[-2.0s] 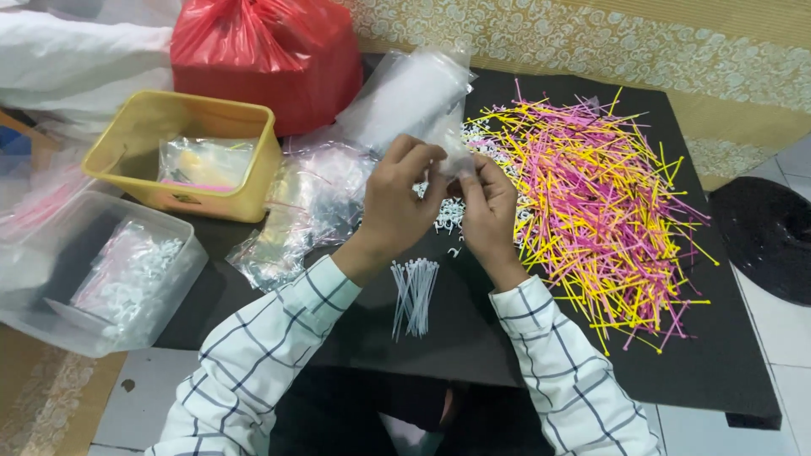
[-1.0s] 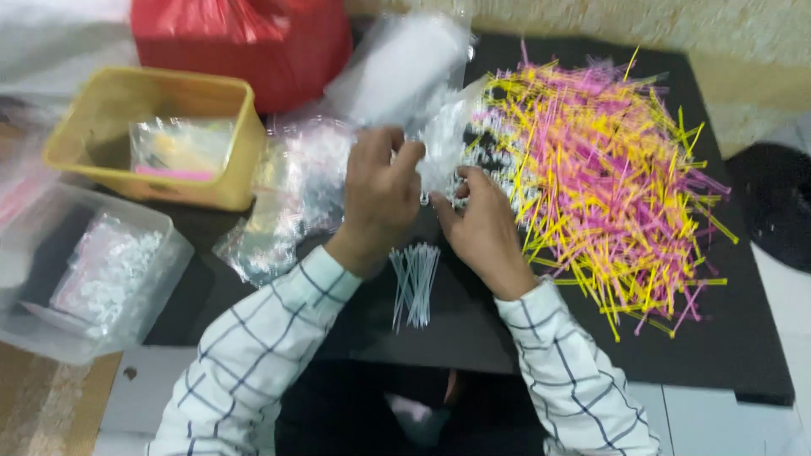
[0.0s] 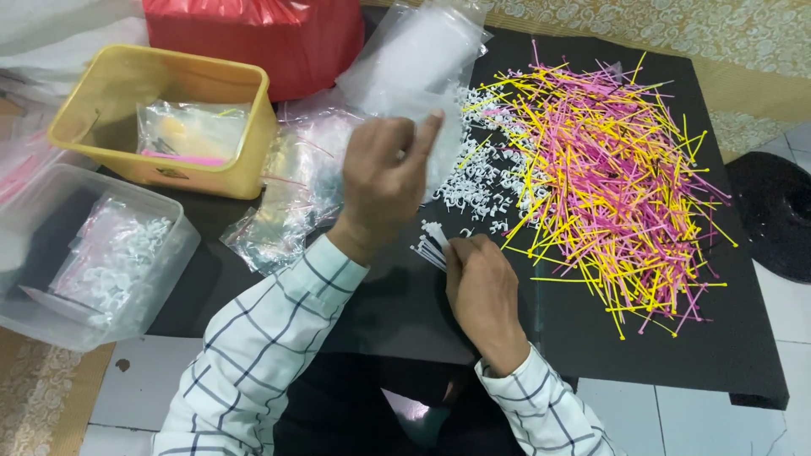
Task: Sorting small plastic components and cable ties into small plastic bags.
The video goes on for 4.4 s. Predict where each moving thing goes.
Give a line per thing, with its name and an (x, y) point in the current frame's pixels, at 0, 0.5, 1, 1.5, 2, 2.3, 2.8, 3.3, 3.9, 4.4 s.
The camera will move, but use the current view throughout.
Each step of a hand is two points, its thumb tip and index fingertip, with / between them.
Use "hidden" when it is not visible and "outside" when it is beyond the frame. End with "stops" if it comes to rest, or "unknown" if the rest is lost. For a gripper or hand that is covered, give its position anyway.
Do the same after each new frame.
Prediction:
small clear plastic bag: (428, 139) (414, 128) (433, 145) (434, 165) (440, 175) (434, 174) (447, 187) (461, 197) stops
bunch of white cable ties: (437, 251) (458, 250) (457, 248) (461, 247) (459, 252) (456, 251) (463, 244) (453, 247) (449, 260) (448, 252)
left hand: (417, 137)/(448, 115) (441, 178)/(436, 178) (461, 197)/(467, 188) (452, 206)/(455, 203) (454, 221)/(463, 216) (455, 211)/(466, 206) (452, 196)/(464, 187) (454, 193)/(467, 182) (451, 183)/(462, 173) (449, 184)/(460, 178)
right hand: (451, 246)/(449, 251) (476, 233)/(471, 235) (474, 213)/(468, 214) (463, 249)/(473, 222) (474, 238)/(467, 223) (469, 240)/(485, 219) (470, 252)/(486, 226) (464, 220)/(485, 191) (445, 282)/(475, 251) (471, 266)/(470, 267)

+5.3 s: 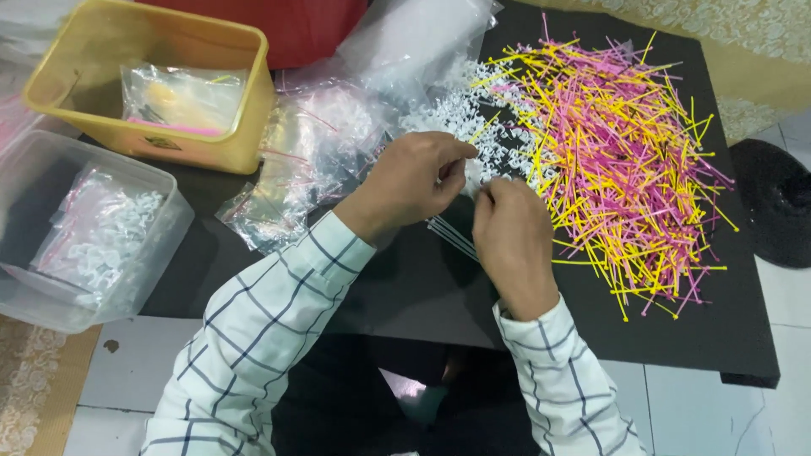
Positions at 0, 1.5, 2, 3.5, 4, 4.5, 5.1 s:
small clear plastic bag: (469, 174) (469, 171) (460, 169) (453, 130) (438, 79) (466, 156) (451, 295)
bunch of white cable ties: (459, 228) (469, 181) hidden (453, 137) (413, 105) (444, 199) (442, 283)
left hand: (461, 167)/(476, 151) (458, 170)/(474, 157) (452, 154)/(467, 143) (440, 99)/(462, 84) (419, 30)/(460, 29) (418, 208)/(427, 198) (429, 316)/(426, 255)
right hand: (487, 195)/(482, 199) (478, 190)/(472, 190) (429, 229)/(436, 216) (470, 108)/(467, 90) (495, 69)/(488, 88) (549, 122)/(539, 126) (437, 362)/(448, 288)

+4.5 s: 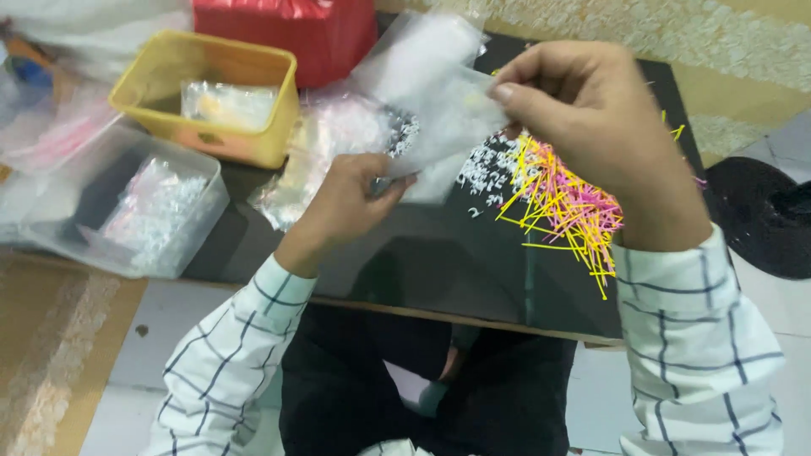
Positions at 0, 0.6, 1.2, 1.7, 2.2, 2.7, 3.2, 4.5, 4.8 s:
small clear plastic bag: (444, 130) (442, 266) (436, 266) (429, 258) (407, 248) (399, 251) (406, 247) (415, 248) (416, 247)
bunch of white cable ties: (428, 165) (434, 256) (430, 253) (424, 237) (411, 239) (404, 243) (412, 239) (421, 234) (425, 237)
left hand: (411, 181)/(418, 174) (423, 284)/(421, 231) (421, 265)/(419, 209) (433, 308)/(440, 253) (417, 314)/(421, 295) (391, 286)/(363, 244) (393, 258)/(394, 233) (424, 247)/(407, 250) (422, 241)/(438, 230)
right hand: (494, 94)/(488, 98) (429, 326)/(439, 260) (438, 361)/(461, 284) (465, 332)/(448, 315) (460, 290)/(444, 282) (408, 293)/(426, 232) (399, 316)/(409, 270) (402, 313)/(413, 279) (398, 314)/(414, 276)

